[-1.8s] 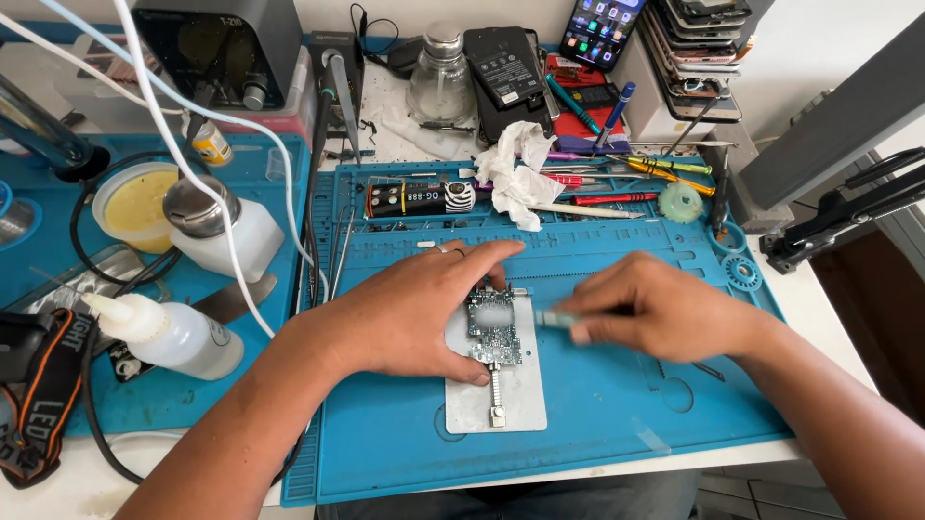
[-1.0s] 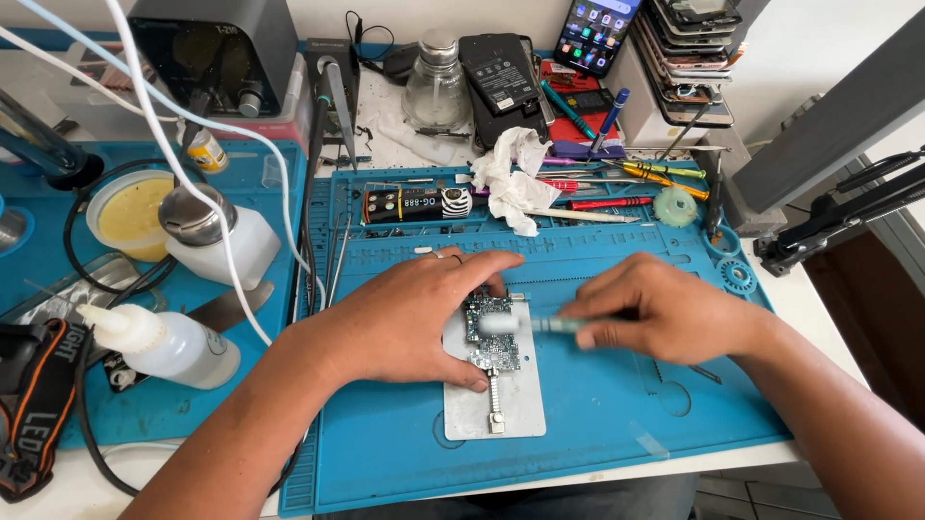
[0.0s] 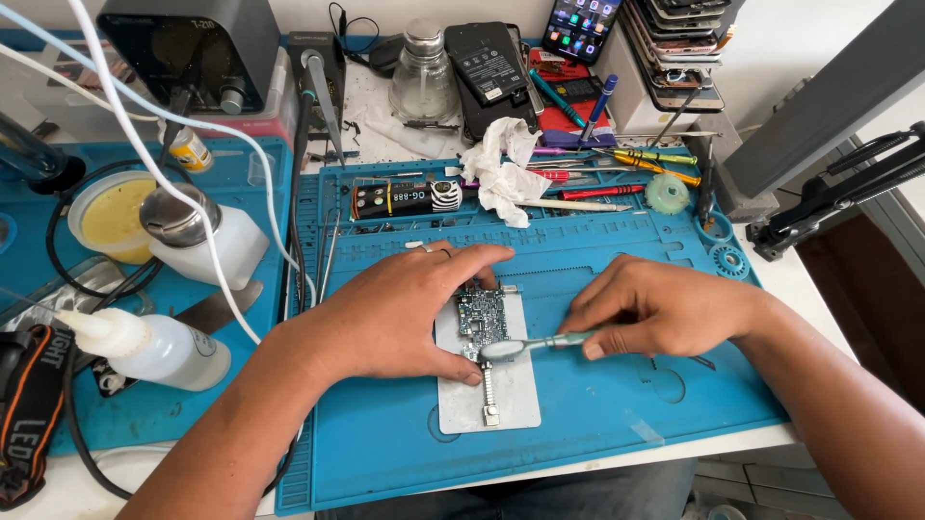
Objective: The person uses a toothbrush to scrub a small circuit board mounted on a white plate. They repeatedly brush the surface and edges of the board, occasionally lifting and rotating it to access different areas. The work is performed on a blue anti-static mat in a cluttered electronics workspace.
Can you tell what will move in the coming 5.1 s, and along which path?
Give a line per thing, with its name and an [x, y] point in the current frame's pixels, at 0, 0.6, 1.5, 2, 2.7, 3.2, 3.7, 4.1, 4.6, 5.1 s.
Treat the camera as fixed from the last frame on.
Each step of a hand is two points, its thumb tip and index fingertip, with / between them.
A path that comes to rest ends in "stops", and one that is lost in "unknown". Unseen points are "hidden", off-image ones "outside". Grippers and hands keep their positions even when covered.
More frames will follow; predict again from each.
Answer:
teal and white toothbrush: [569, 339] [563, 292] [551, 312] [544, 294] [558, 295] [562, 303] [566, 337] [561, 303] [563, 320] [564, 314]
right hand: [577, 341]/[552, 337] [569, 325]/[544, 309] [555, 337]/[529, 325] [548, 331]/[524, 313] [560, 329]/[535, 311] [569, 326]/[548, 311] [571, 341]/[547, 333] [567, 328]/[550, 316] [565, 333]/[542, 322] [568, 331]/[546, 315]

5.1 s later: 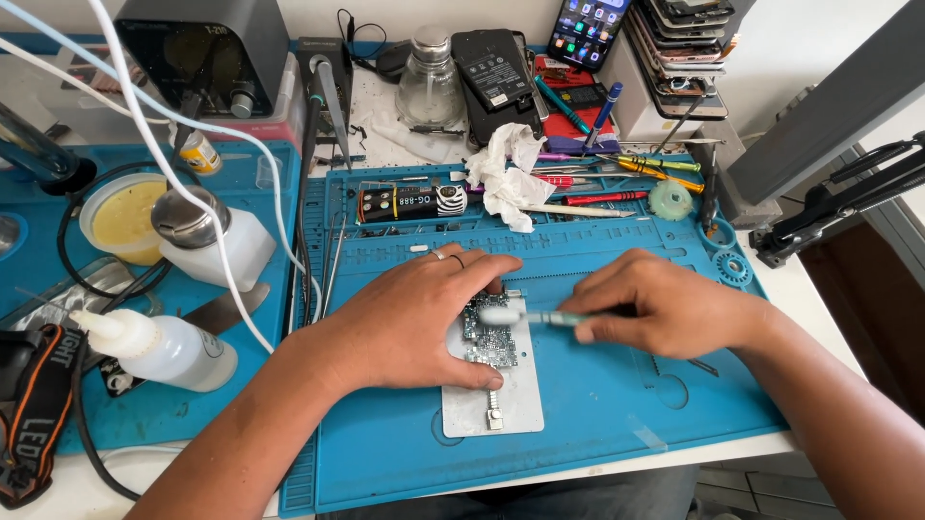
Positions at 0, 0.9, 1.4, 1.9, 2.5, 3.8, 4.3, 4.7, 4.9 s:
teal and white toothbrush: [568, 318] [564, 300] [560, 303] [560, 324] [570, 303] [552, 344] [559, 352] [563, 299] [560, 300]
right hand: [572, 335]/[550, 319] [560, 336]/[537, 318] [560, 335]/[538, 318] [564, 338]/[538, 331] [564, 322]/[538, 313] [558, 344]/[540, 337] [561, 350]/[547, 344] [562, 316]/[549, 297] [558, 334]/[547, 324]

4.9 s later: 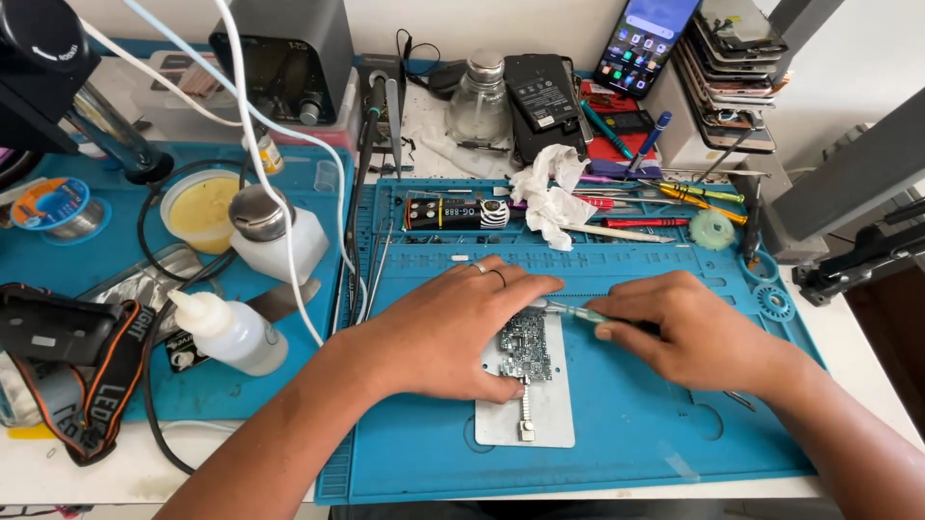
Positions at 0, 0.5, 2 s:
teal and white toothbrush: [597, 318] [597, 321] [608, 361]
right hand: [594, 350]/[582, 341] [599, 349]/[584, 338] [618, 373]/[590, 360]

